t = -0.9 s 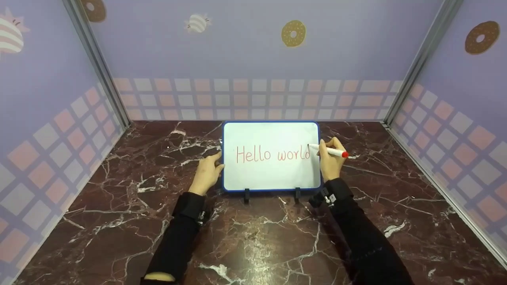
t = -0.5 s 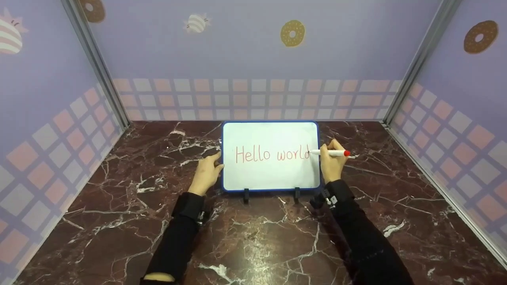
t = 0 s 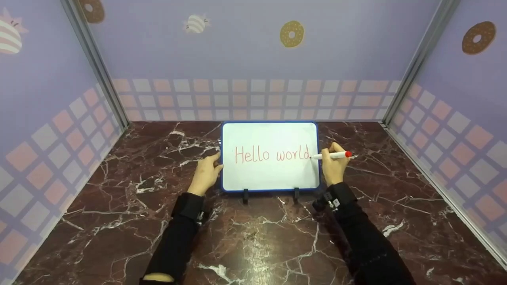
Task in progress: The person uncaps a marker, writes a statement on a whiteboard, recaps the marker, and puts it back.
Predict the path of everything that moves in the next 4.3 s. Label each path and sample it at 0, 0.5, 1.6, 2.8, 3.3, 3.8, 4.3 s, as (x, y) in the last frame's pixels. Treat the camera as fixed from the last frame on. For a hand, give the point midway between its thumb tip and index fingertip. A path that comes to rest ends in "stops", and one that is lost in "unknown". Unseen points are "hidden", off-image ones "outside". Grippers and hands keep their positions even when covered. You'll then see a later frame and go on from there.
white marker with red end: (331, 156) (335, 151) (336, 158) (359, 153) (364, 150) (365, 150) (350, 149)
red marker cap: hidden hidden hidden (199, 191) (197, 192) (205, 174) (214, 154)
left hand: (219, 155) (219, 155) (219, 155) (216, 157) (199, 178) (191, 168) (216, 152)
right hand: (325, 151) (326, 144) (329, 152) (352, 145) (358, 142) (358, 141) (344, 141)

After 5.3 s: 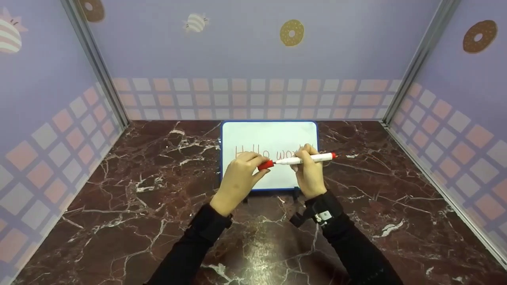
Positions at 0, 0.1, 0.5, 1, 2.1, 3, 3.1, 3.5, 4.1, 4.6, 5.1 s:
white marker with red end: (306, 159) (304, 160) (301, 162) (300, 163) (282, 149) (286, 158) (286, 156) (319, 140) (345, 162) (337, 175) (337, 181)
red marker cap: (266, 165) (267, 166) (271, 167) (272, 167) (259, 154) (262, 159) (262, 156) (302, 127) (338, 147) (329, 161) (330, 165)
left hand: (266, 162) (267, 163) (271, 165) (272, 165) (259, 150) (261, 155) (260, 152) (230, 138) (198, 147) unknown
right hand: (297, 154) (295, 155) (291, 156) (288, 158) (282, 145) (275, 153) (277, 151) (313, 134) (341, 154) (334, 166) (332, 171)

